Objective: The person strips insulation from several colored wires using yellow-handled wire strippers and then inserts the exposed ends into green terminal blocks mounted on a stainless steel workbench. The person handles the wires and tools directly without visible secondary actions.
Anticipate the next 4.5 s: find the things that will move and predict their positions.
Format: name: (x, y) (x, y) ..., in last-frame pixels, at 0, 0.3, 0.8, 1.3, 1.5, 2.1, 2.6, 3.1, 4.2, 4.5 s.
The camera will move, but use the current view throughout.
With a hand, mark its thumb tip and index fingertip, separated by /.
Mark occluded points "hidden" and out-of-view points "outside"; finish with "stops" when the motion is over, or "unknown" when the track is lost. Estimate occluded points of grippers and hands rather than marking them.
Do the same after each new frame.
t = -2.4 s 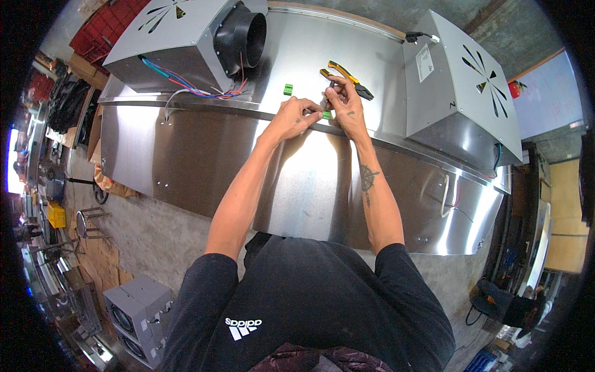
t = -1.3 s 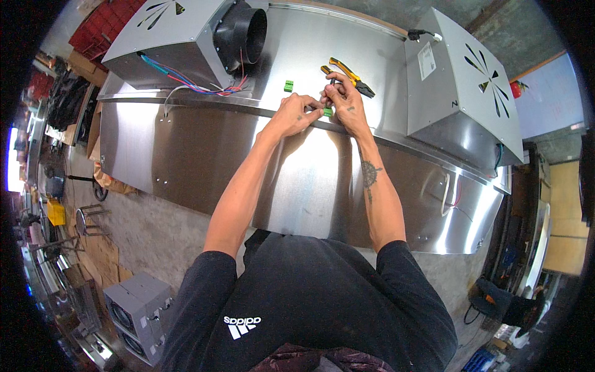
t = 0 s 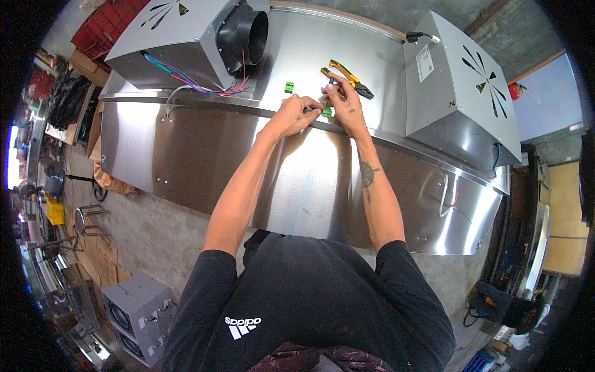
green terminal block: (326, 112) (328, 112) (327, 111) (327, 112) (328, 112) (327, 112) (322, 113) (322, 110) (323, 112) (338, 112)
left hand: (319, 113)/(318, 108) (319, 113)/(318, 109) (319, 113)/(318, 109) (318, 113)/(316, 110) (319, 113)/(318, 108) (334, 118)/(320, 112) (316, 111)/(320, 103) (314, 110)/(316, 107) (319, 114)/(316, 108) (331, 114)/(327, 111)
right hand: (327, 88)/(327, 77) (329, 87)/(330, 76) (327, 89)/(328, 78) (331, 88)/(328, 78) (330, 88)/(330, 77) (338, 84)/(338, 73) (335, 86)/(334, 80) (336, 86)/(336, 80) (329, 87)/(331, 78) (342, 86)/(343, 77)

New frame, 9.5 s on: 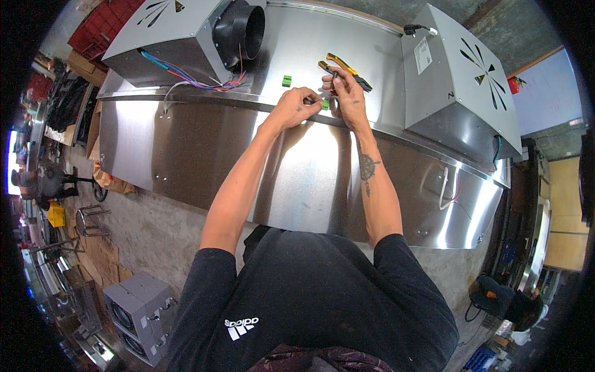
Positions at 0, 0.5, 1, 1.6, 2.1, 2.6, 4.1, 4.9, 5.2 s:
small dark screwdriver: (332, 85) (332, 85) (331, 84) (330, 85) (330, 84) (330, 83) (329, 85) (309, 93) (312, 88)
right hand: (333, 77)/(329, 69) (329, 80)/(328, 70) (330, 80)/(329, 70) (329, 79)/(324, 72) (326, 81)/(327, 71) (329, 80)/(328, 70) (328, 80)/(328, 70) (326, 83)/(319, 82) (310, 82)/(312, 76)

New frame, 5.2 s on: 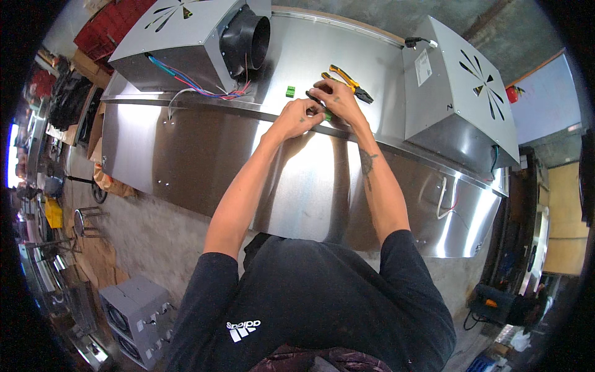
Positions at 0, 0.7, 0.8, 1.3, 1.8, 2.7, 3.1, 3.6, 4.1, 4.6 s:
small dark screwdriver: (315, 100) (338, 98) (337, 98) (335, 98) (335, 97) (339, 96) (335, 96) stops
right hand: (314, 93)/(316, 87) (338, 89)/(341, 84) (337, 90)/(340, 85) (332, 92)/(336, 84) (335, 92)/(332, 84) (337, 92)/(341, 82) (332, 95)/(335, 84) stops

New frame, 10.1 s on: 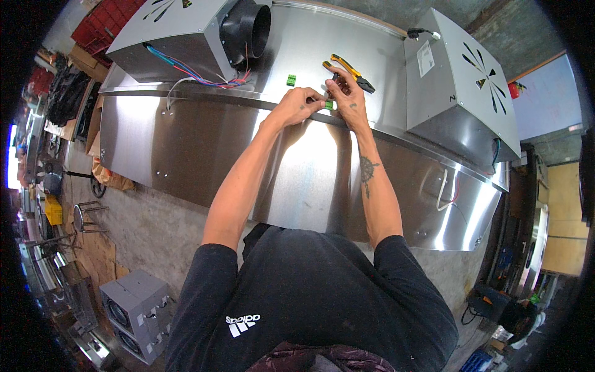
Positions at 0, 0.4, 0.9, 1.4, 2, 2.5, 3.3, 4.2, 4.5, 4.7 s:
right hand: (329, 82)/(330, 70) (330, 82)/(329, 71) (332, 82)/(330, 70) (330, 82)/(330, 71) (332, 81)/(332, 70) (331, 79)/(331, 67) (332, 80)/(329, 70) (330, 83)/(330, 71) (343, 78)/(343, 69) (342, 78)/(341, 72)

